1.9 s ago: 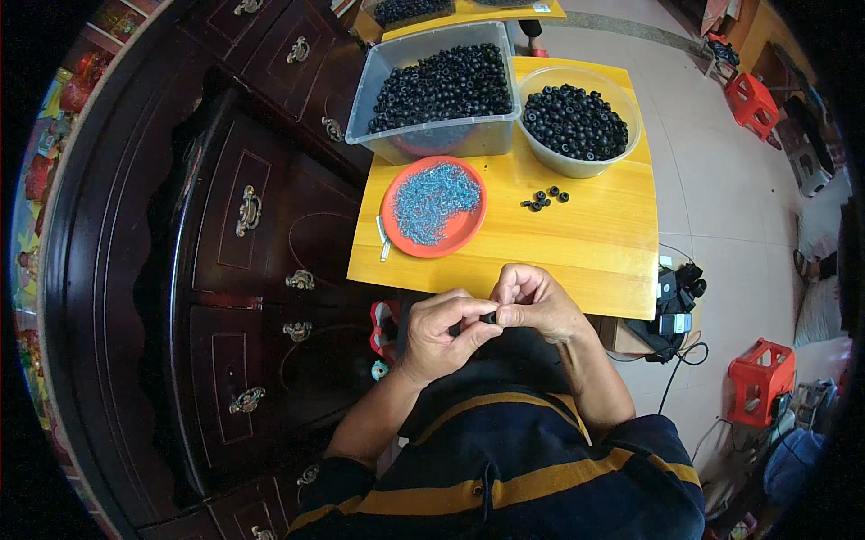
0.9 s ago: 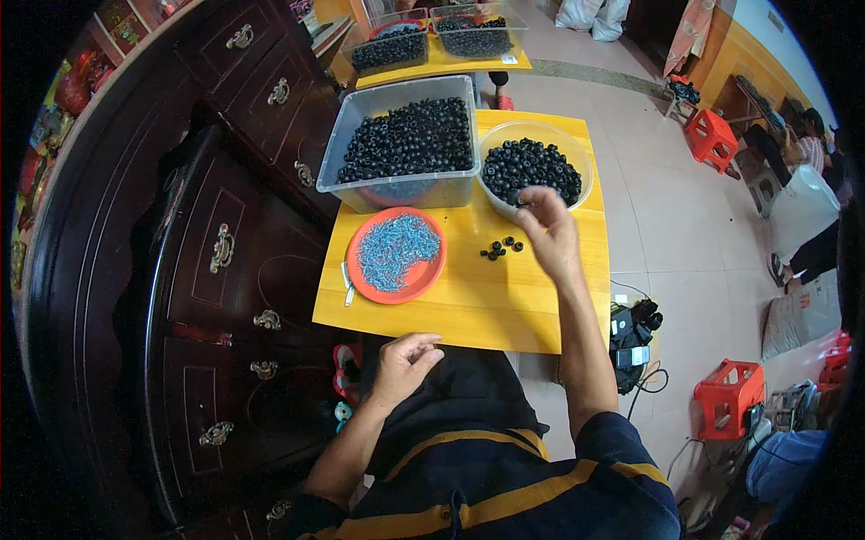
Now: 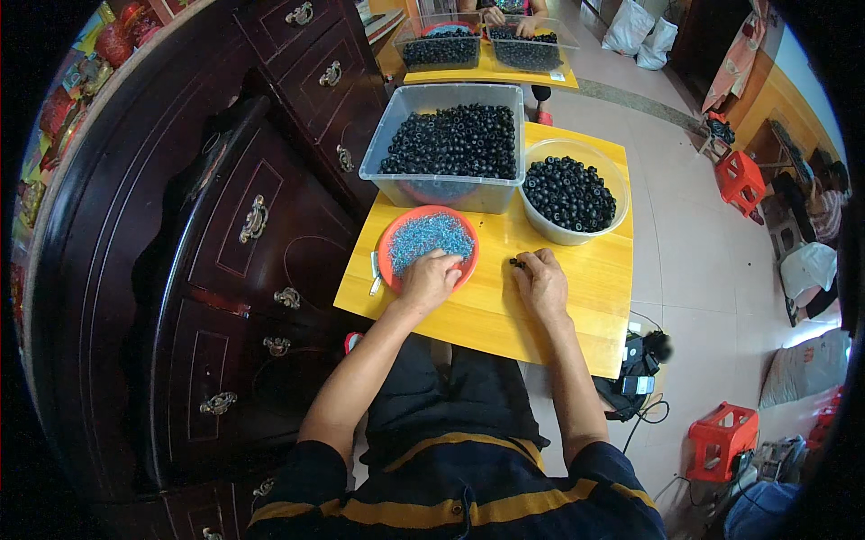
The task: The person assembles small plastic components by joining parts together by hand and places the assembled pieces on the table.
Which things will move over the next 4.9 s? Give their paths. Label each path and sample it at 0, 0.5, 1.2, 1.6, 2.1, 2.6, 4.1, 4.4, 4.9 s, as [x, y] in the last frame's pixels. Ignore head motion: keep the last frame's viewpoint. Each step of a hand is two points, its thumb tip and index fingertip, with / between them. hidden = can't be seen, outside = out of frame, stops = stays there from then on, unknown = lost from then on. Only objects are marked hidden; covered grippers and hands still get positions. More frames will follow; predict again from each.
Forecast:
round black plastic cap: hidden hidden [531, 272] [531, 273] [530, 273] [530, 273] [515, 293] [513, 295] [507, 298]
left hand: [457, 270]/[458, 261] [456, 270]/[458, 264] [453, 269]/[450, 270] [450, 274]/[451, 270] [444, 274]/[445, 272] [443, 275]/[447, 272] [501, 292]/[499, 288] [500, 299]/[500, 294] [493, 294]/[494, 290]
right hand: [520, 271]/[522, 260] [519, 283]/[524, 277] [529, 275]/[536, 262] [528, 278]/[532, 266] [528, 277]/[533, 265] [529, 276]/[533, 264] [517, 298]/[512, 286] [517, 297]/[512, 287] [513, 300]/[505, 292]

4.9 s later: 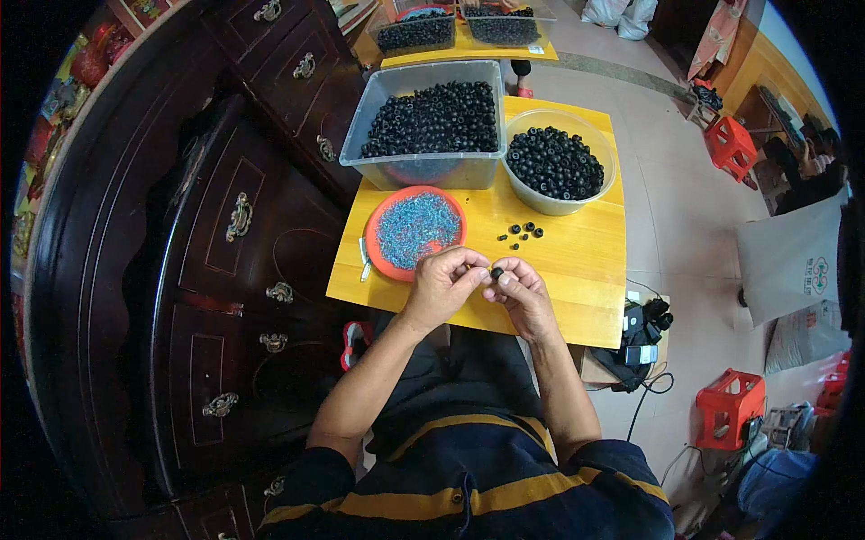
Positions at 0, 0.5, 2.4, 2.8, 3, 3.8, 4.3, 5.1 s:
round black plastic cap: [497, 273] [489, 271] [507, 297] [506, 287] [510, 285] [499, 290] [481, 305] [482, 324]
small black plastic insert: [503, 238] [503, 238] [503, 238] [503, 238] [504, 237] [486, 286] [474, 307] hidden
left hand: [483, 270]/[484, 266] [478, 272]/[479, 269] [511, 287]/[516, 284] [495, 254]/[494, 241] [502, 247]/[500, 232] [480, 286]/[481, 277] [470, 311]/[468, 302] [474, 333]/[469, 323]
right hand: [505, 275]/[496, 267] [498, 271]/[488, 263] [518, 291]/[506, 285] [516, 285]/[506, 282] [521, 283]/[510, 280] [509, 288]/[501, 285] [493, 303]/[484, 298] [490, 322]/[481, 312]

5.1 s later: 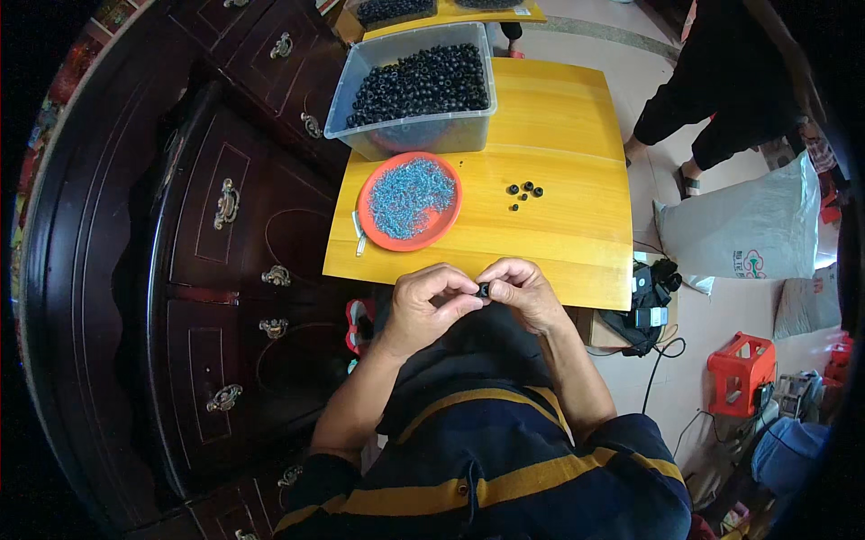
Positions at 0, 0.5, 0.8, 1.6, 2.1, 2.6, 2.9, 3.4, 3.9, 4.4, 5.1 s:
round black plastic cap: [484, 290] [476, 319] [476, 323] [481, 323] [483, 309] [479, 307] [480, 290] [559, 225] [559, 173] [555, 119] [555, 119]
left hand: [477, 301]/[470, 291] [476, 336]/[485, 306] [476, 336]/[479, 312] [483, 336]/[482, 314] [485, 321]/[485, 302] [485, 318]/[483, 300] [482, 308]/[484, 279] [435, 256]/[432, 242] [435, 260]/[433, 249] [427, 258]/[425, 249] [422, 225]/[423, 221]
right hand: [493, 288]/[482, 278] [486, 315]/[484, 293] [487, 317]/[492, 305] [488, 317]/[493, 305] [496, 297]/[497, 293] [494, 294]/[491, 286] [488, 285]/[492, 270] [564, 225]/[565, 218] [573, 158]/[575, 150] [556, 181]/[556, 171] [526, 205]/[528, 199]

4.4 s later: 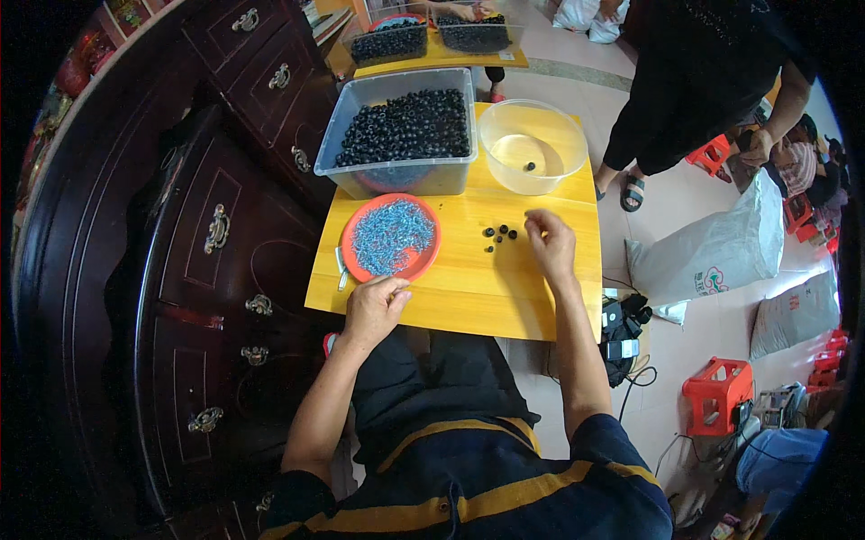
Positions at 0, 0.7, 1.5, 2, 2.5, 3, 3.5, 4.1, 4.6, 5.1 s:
round black plastic cap: [489, 232] [489, 232] [489, 232] [488, 231] [489, 262] [485, 274] stops
left hand: [406, 295]/[404, 286] [402, 263]/[402, 259] [412, 263]/[412, 261] [415, 260]/[414, 259] [414, 259]/[415, 258] [411, 255]/[414, 255] [411, 253]/[416, 247] [410, 254]/[411, 254] stops
right hand: [530, 224]/[530, 214] [501, 247]/[502, 240] [502, 246]/[504, 238] [494, 237]/[495, 229] [486, 268]/[492, 259] [481, 279]/[487, 271] stops

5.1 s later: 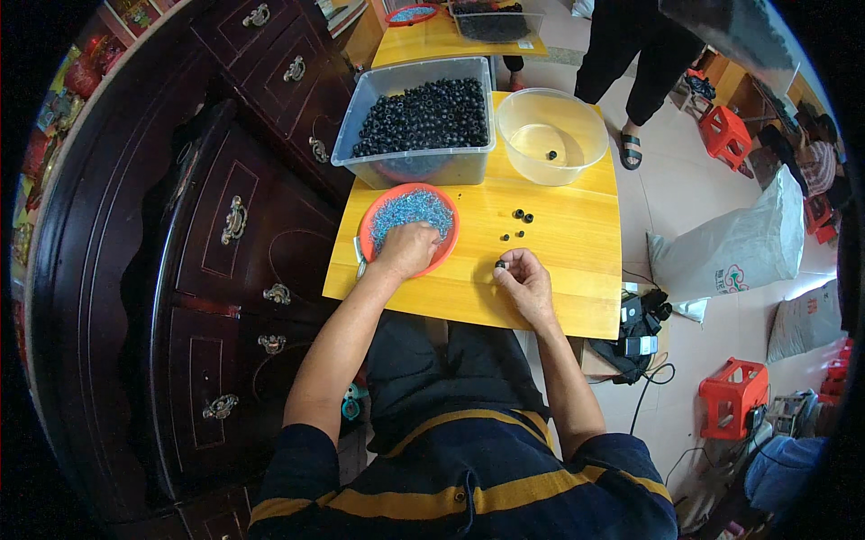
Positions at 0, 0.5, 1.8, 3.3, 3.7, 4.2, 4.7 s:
round black plastic cap: [500, 265] [502, 265] hidden hidden [486, 287] [493, 285] [503, 281]
left hand: [431, 244]/[429, 244] [427, 239]/[425, 237] [467, 283]/[467, 278] [470, 287]/[469, 284] [476, 288]/[476, 283] [485, 290]/[486, 283] [498, 288]/[507, 264]
right hand: [496, 270]/[502, 263] [497, 269]/[501, 263] [483, 279]/[475, 284] [481, 290]/[483, 280] [491, 289]/[487, 278] [495, 287]/[493, 278] [507, 275]/[502, 269]

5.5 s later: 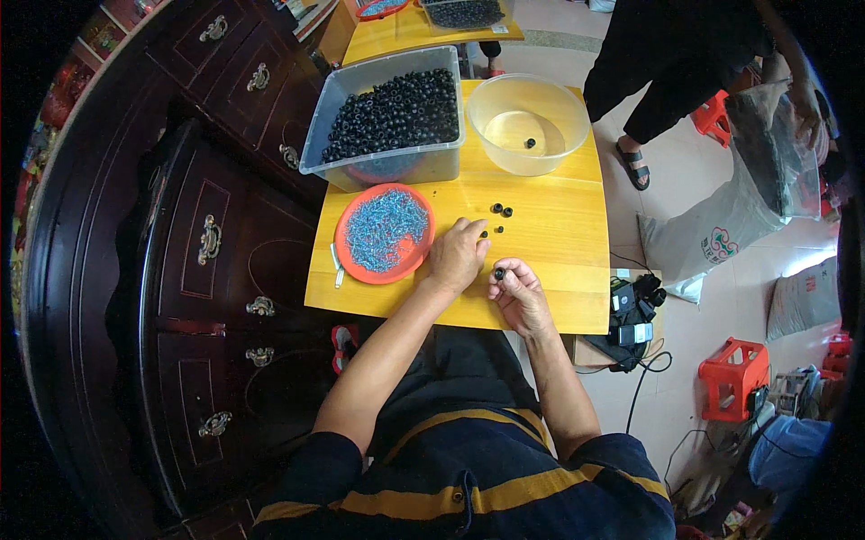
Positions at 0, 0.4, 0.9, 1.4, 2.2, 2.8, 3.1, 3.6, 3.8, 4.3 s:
round black plastic cap: [499, 273] [507, 271] [492, 285] [473, 297] [471, 296] [476, 311] [471, 309] [470, 317] [477, 324] [477, 328]
small black plastic insert: [484, 234] [477, 253] [465, 284] [460, 300] hidden hidden hidden hidden hidden hidden
left hand: [485, 241]/[483, 225] [476, 258]/[475, 252] [464, 286]/[466, 277] [454, 305]/[458, 294] [461, 304]/[462, 294] [474, 325]/[486, 297] [474, 322]/[477, 299] [476, 333]/[474, 306] [481, 336]/[484, 303] [478, 344]/[483, 313]
right hand: [508, 273]/[500, 265] [512, 273]/[504, 265] [503, 283]/[490, 276] [483, 295]/[473, 288] [480, 292]/[473, 285] [485, 306]/[479, 287] [481, 302]/[483, 294] [480, 310]/[486, 305] [488, 313]/[491, 307] [488, 318]/[492, 311]

